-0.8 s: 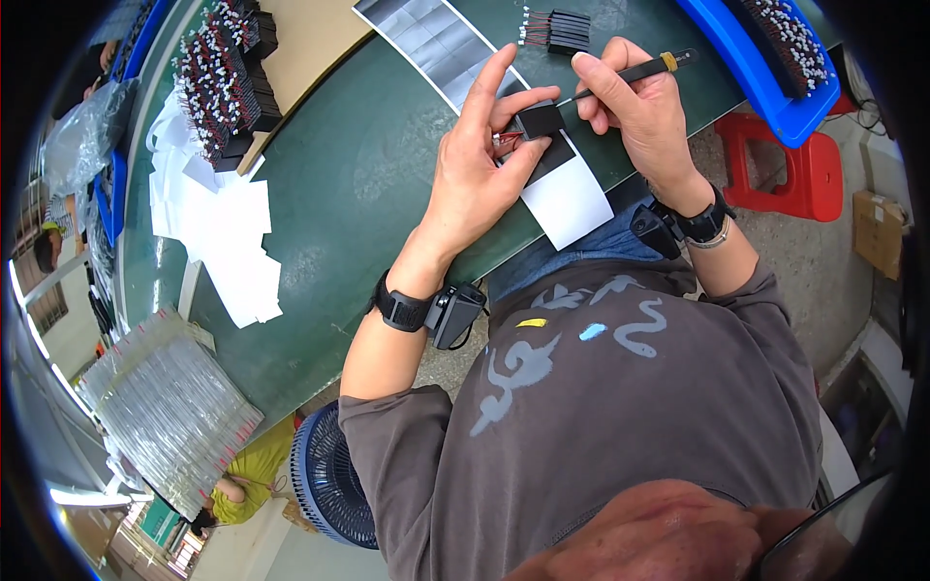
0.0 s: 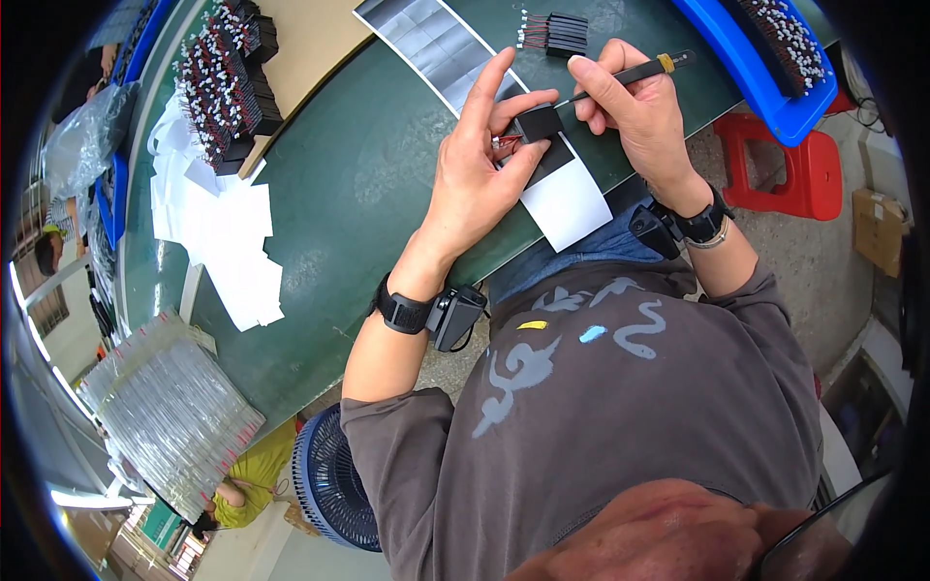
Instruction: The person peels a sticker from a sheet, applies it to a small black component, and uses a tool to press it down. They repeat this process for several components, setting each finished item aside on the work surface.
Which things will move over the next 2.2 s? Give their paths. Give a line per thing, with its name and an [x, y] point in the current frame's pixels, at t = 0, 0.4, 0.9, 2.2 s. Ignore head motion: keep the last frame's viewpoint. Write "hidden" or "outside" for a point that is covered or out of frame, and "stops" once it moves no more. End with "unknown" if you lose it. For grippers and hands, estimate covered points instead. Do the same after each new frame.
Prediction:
small black wired component: [537, 123] [535, 123] [534, 124] [561, 72]
black tweezers with yellow band: [634, 74] [626, 76] hidden [636, 111]

